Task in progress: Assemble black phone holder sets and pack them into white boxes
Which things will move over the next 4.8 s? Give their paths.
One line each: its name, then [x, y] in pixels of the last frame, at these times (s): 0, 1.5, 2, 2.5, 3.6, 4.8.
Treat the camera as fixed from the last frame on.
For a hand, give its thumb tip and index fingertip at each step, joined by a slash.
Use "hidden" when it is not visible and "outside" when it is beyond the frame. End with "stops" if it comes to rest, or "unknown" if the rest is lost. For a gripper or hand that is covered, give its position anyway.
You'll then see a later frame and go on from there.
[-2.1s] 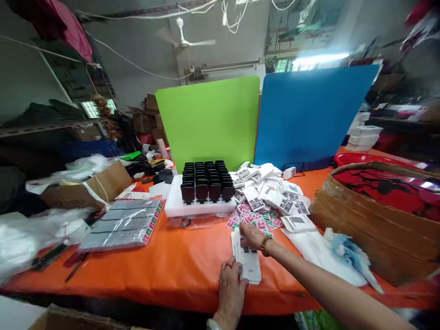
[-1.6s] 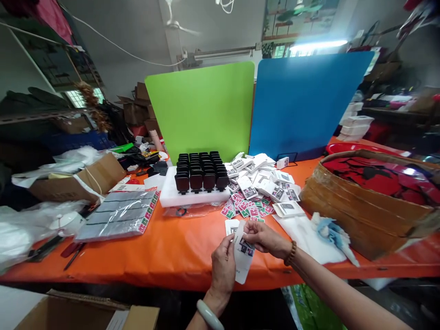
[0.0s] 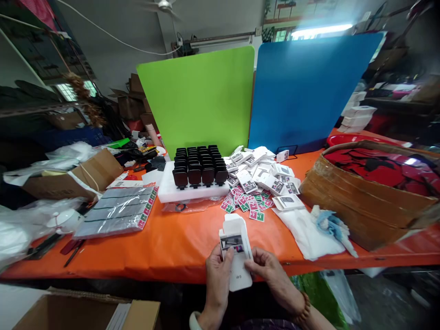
small white printed box: [236, 259] [257, 305] [258, 304] [255, 298] hidden hidden
small white printed box: [235, 225] [235, 225] [235, 225] [235, 225] [237, 234] [233, 248]
left hand: [232, 246]/[232, 245] [253, 292]/[252, 298] [252, 292]/[249, 296] [253, 291]/[245, 292] [237, 269]/[240, 251] [227, 235]/[229, 235]
right hand: [244, 264]/[248, 269] [262, 297]/[261, 306] [257, 289]/[262, 297] unknown

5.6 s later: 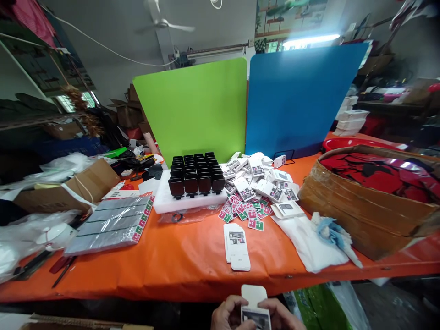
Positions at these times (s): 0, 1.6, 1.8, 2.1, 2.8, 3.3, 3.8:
small white printed box: hidden hidden [257, 311] [250, 172] hidden hidden hidden
small white printed box: [238, 248] [238, 248] [238, 248] [238, 248] [236, 250] [237, 266] [242, 287]

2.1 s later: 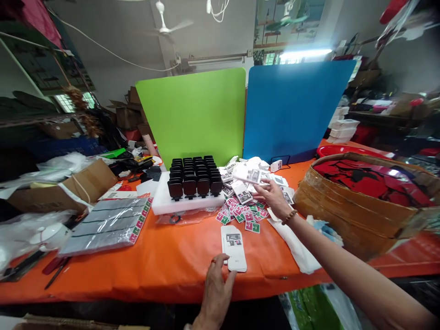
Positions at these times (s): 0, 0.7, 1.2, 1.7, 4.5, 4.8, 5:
small white printed box: [235, 249] [233, 248] [235, 263] [239, 281] hidden [249, 305] [241, 193]
left hand: [231, 270]/[230, 259] [234, 281]/[236, 265] [225, 256]/[229, 244] [238, 265]/[242, 256] unknown
right hand: [252, 189]/[257, 185] [234, 236]/[232, 232] [240, 250]/[241, 248] [236, 261]/[238, 261] unknown

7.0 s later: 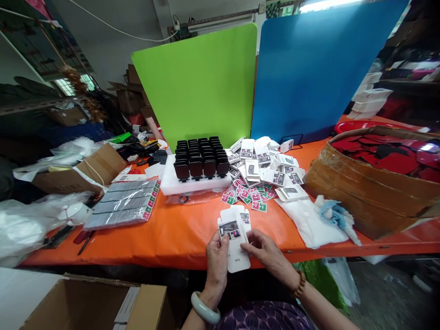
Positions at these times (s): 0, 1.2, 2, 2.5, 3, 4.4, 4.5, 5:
small white printed box: [234, 244] [247, 292] [244, 277] [248, 256] [250, 239] [263, 158] stops
small white printed box: [244, 219] [244, 219] [244, 219] [244, 219] [244, 219] [241, 233] [243, 237] [243, 245]
left hand: [229, 233]/[232, 230] [243, 268]/[240, 262] unknown
right hand: [240, 242]/[244, 239] [247, 275]/[247, 267] [247, 270]/[249, 275] unknown

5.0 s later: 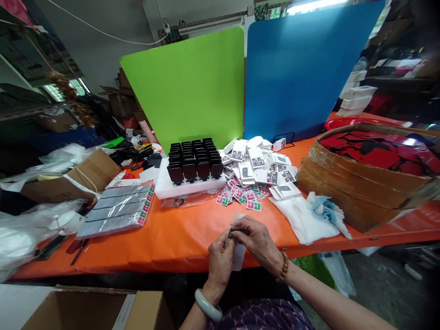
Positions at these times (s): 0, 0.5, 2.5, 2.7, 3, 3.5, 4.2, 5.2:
small white printed box: [237, 246] [236, 253] hidden [252, 286] [247, 184] [246, 177] stops
left hand: [237, 235]/[240, 236] [232, 243]/[227, 234] unknown
right hand: [237, 231]/[237, 228] [243, 255]/[245, 255] unknown

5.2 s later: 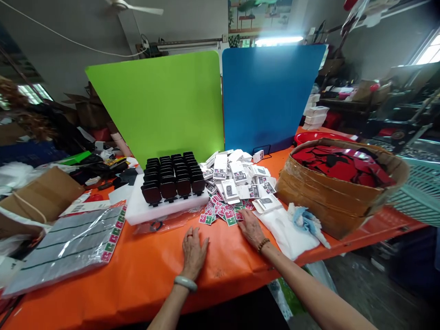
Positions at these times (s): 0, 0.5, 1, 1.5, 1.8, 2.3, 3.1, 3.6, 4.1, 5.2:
left hand: [204, 238]/[198, 228] [226, 217]/[215, 206] [224, 212]/[214, 201] [224, 219]/[216, 206] [227, 219]/[221, 207] [227, 218]/[221, 206] [223, 251]/[216, 238] stops
right hand: [241, 221]/[235, 214] [233, 214]/[230, 213] [233, 210]/[230, 208] [238, 215]/[235, 213] [239, 211]/[238, 211] [242, 215]/[240, 214] [234, 249]/[235, 235] stops

